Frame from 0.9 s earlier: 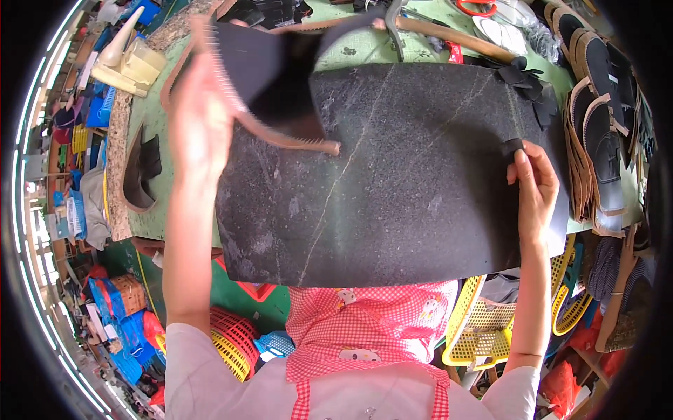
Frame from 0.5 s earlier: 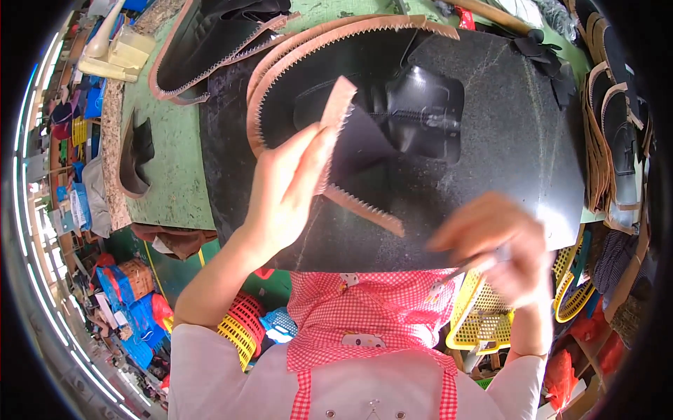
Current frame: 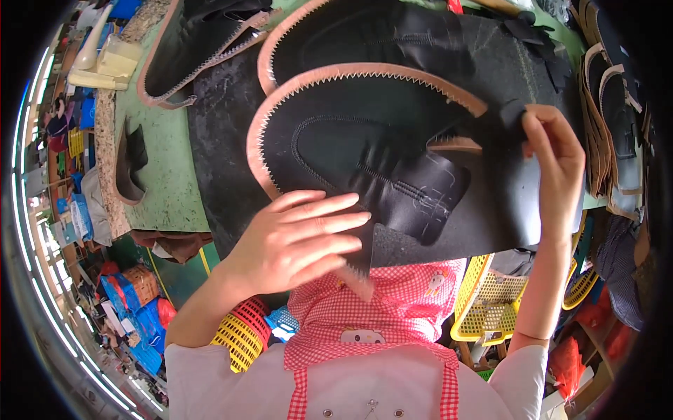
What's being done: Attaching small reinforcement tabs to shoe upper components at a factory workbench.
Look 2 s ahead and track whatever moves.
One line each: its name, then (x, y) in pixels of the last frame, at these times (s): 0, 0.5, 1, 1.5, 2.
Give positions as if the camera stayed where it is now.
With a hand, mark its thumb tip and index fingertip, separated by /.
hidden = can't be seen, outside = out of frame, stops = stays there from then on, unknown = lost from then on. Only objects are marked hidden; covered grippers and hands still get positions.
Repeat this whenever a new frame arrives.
black shoe upper with tan zigzag-stitched edge: (352, 157) (359, 138) stops
small black reinforcement tab: (511, 118) (438, 207) (431, 205) (427, 201) hidden
left hand: (340, 273)/(348, 239) (423, 201)/(409, 203) (420, 199)/(406, 198) (418, 200)/(405, 197) (417, 202)/(393, 197)
right hand: (514, 125)/(509, 119) (464, 191)/(461, 178) (461, 197)/(456, 182) (453, 202)/(455, 192) (451, 203)/(451, 198)

